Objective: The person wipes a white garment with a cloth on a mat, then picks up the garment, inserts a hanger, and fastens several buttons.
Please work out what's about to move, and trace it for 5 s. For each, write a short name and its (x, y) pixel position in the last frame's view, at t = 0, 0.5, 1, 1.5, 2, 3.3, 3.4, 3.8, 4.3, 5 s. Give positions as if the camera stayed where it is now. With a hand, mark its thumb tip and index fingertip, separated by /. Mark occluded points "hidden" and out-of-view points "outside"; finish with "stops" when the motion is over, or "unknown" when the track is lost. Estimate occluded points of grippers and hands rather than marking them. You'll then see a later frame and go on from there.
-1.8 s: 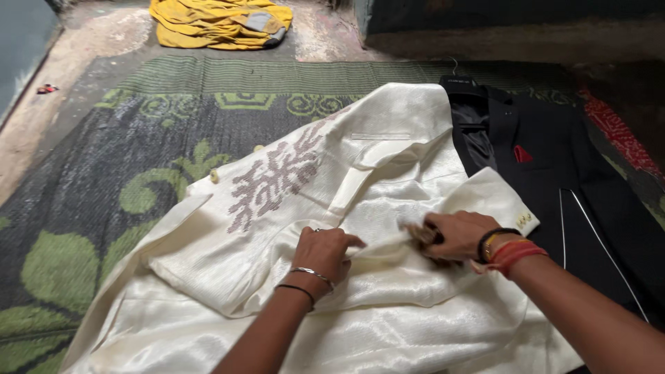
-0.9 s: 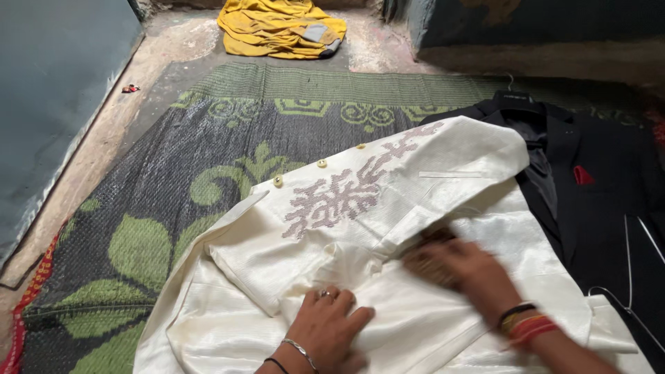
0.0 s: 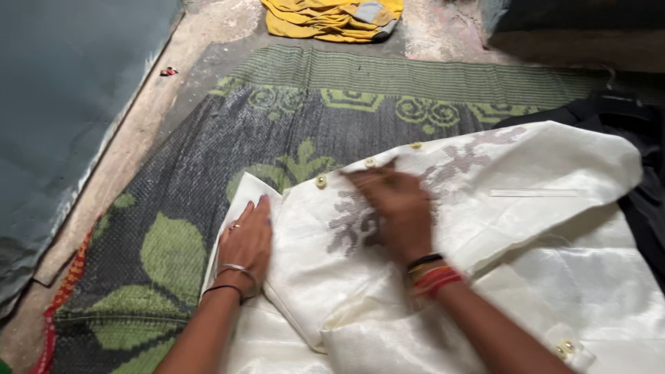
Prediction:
white embroidered jacket: (416, 275) (402, 265) (409, 268) (427, 284) (421, 267) (454, 228) (455, 228) (452, 225) (434, 248) (441, 277)
brown patterned cloth: (379, 192) (375, 169) (365, 225) (399, 237) (575, 188) (644, 114) (558, 123) outside (631, 239) (503, 236)
left hand: (271, 223)/(268, 194) (248, 233)/(240, 195) (260, 249)/(265, 208) (323, 220)/(309, 188) (408, 229)/(394, 206) (413, 229)/(404, 189) (412, 233)/(403, 194) (412, 220)/(406, 178) (409, 217)/(402, 180) (410, 185)/(400, 197)
right hand: (366, 197)/(352, 173) (370, 167)/(368, 172) (372, 240)/(362, 220) (399, 253)/(385, 232) (588, 216)/(574, 182) (638, 153)/(641, 132) (535, 173)/(522, 154) outside (639, 268)/(620, 236) (494, 275)/(482, 256)

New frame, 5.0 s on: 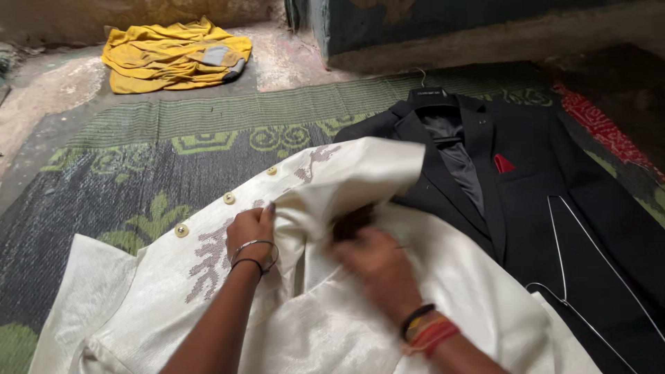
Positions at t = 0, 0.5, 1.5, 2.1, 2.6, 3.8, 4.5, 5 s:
white embroidered jacket: (312, 280) (309, 288) outside (271, 307) (286, 277) (297, 273) (297, 309) (297, 309)
brown patterned cloth: (353, 226) (440, 209) (327, 257) (331, 144) (334, 89) (397, 194) (421, 220) (416, 259)
left hand: (272, 205)/(270, 217) (304, 242)/(299, 225) (185, 201)/(125, 181) (161, 198)/(181, 196) (174, 252)/(169, 221) (258, 230)/(245, 204) (214, 250)/(214, 220) (231, 333)/(220, 288)
right hand: (355, 262)/(342, 250) (440, 248)/(421, 218) (357, 313)/(322, 283) (342, 197)/(346, 170) (353, 83)/(351, 69) (412, 205)/(397, 193) (419, 240)/(409, 215) (433, 289)/(414, 266)

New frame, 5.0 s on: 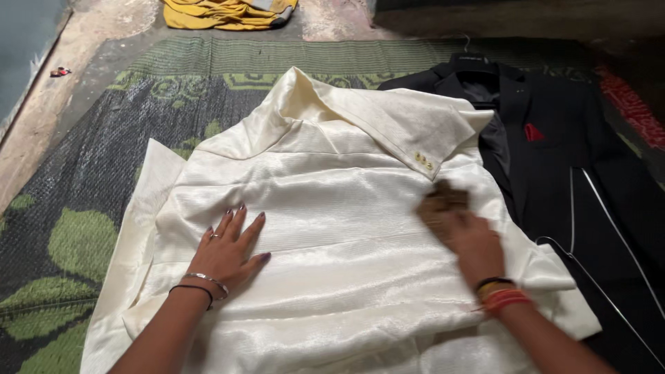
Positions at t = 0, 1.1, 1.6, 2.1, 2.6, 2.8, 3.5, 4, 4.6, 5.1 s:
white embroidered jacket: (322, 239) (322, 239) (322, 239) (339, 245) (318, 240) (320, 230) (336, 249) (336, 249) (336, 249) (349, 250)
brown patterned cloth: (442, 208) (415, 258) (245, 303) (213, 255) (310, 166) (148, 228) (431, 204) (575, 224) (596, 248) (596, 248)
left hand: (270, 252)/(261, 215) (339, 257)/(316, 222) (241, 249)/(228, 218) (149, 263)/(165, 232) (159, 258)/(166, 245) (160, 256)/(141, 228) (308, 254)/(295, 215) (478, 262)/(466, 227) (243, 243)/(214, 212) (146, 256)/(138, 225)
right hand: (455, 235)/(440, 213) (443, 285)/(425, 259) (277, 309)/(256, 298) (249, 270)/(230, 256) (321, 208)/(306, 188) (189, 251)/(170, 243) (440, 231)/(427, 211) (566, 265)/(574, 229) (321, 243)/(304, 222) (188, 261)/(192, 232)

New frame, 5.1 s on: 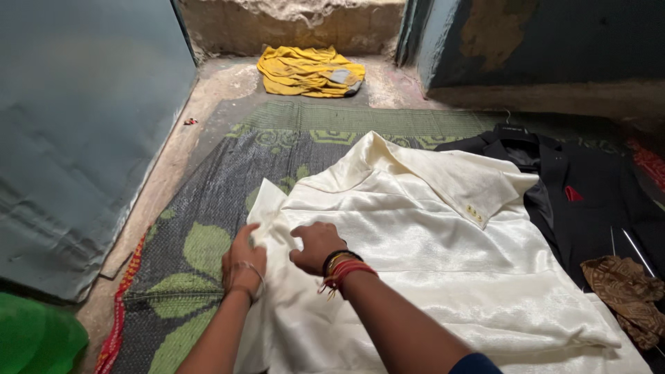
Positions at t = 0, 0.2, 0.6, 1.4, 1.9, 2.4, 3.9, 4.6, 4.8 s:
white embroidered jacket: (416, 265) (434, 257) (483, 244) (507, 205) (501, 194) (521, 180) outside (447, 86) (396, 147)
left hand: (259, 250)/(255, 227) (294, 185)/(301, 174) (358, 113)/(364, 103) (399, 157)/(382, 138) (334, 85)/(332, 78) (373, 80)/(342, 70) outside outside (342, 41)/(299, 34)
right hand: (295, 255)/(295, 236) (305, 222)/(316, 226) (374, 172)/(381, 152) (530, 50)/(507, 43) (559, 149)/(570, 126) (657, 90)/(662, 77) outside outside (443, 41)/outside

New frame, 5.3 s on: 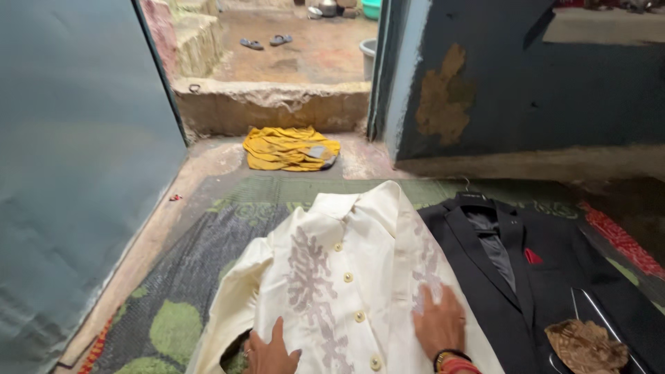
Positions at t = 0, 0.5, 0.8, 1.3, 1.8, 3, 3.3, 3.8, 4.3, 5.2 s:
white embroidered jacket: (343, 291) (359, 310) (349, 316) (350, 321) (361, 316) (354, 309) (354, 309) (354, 309) (354, 309) (351, 363)
wire hanger: (594, 327) (594, 327) (594, 327) (594, 327) (594, 327) outside outside (550, 270) (384, 284) (375, 293)
left hand: (297, 354)/(277, 320) (246, 362)/(248, 335) (235, 367)/(235, 368) (353, 357)/(338, 312) (225, 304)/(228, 288) outside outside/(572, 329) (458, 311)/(460, 266) outside/(348, 322) outside/(359, 359)
right hand: (415, 317)/(426, 289) (517, 347)/(499, 315) (530, 371)/(530, 364) (409, 352)/(412, 297) (516, 266)/(509, 259) outside outside (583, 320)/(575, 300) (437, 315)/(441, 288) outside/(429, 352)

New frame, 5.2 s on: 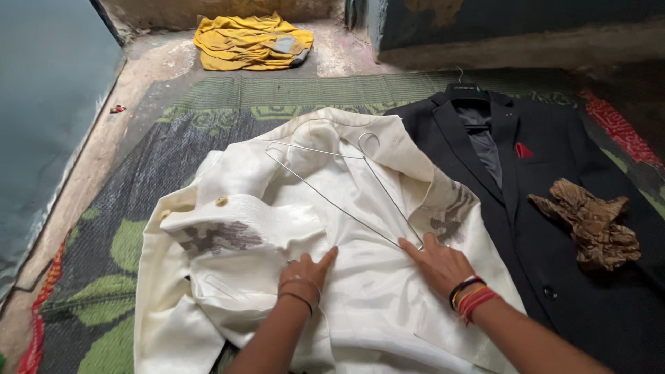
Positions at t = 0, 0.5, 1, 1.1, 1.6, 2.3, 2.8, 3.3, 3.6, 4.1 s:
white embroidered jacket: (327, 255) (331, 257) (323, 236) (324, 226) (319, 225) (326, 247) (336, 265) (336, 264) (339, 260) (334, 255)
wire hanger: (348, 187) (374, 218) (348, 194) (342, 176) (329, 185) (329, 185) (329, 185) (340, 235) (349, 231) (342, 230)
left hand: (306, 281)/(334, 250) (297, 344)/(294, 341) (313, 246)/(298, 214) (301, 240)/(284, 210) (327, 256)/(311, 216) (321, 268)/(322, 267) (350, 313)/(348, 299) (377, 272)/(371, 268) (379, 238)/(375, 244) (393, 227)/(391, 230)
right hand: (429, 259)/(403, 239) (456, 294)/(440, 284) (389, 204)/(392, 184) (384, 186)/(380, 169) (374, 222)/(381, 189) (420, 257)/(412, 249) (426, 242)/(425, 218) (455, 244)/(474, 199) (458, 235)/(475, 206) (454, 174)/(463, 170)

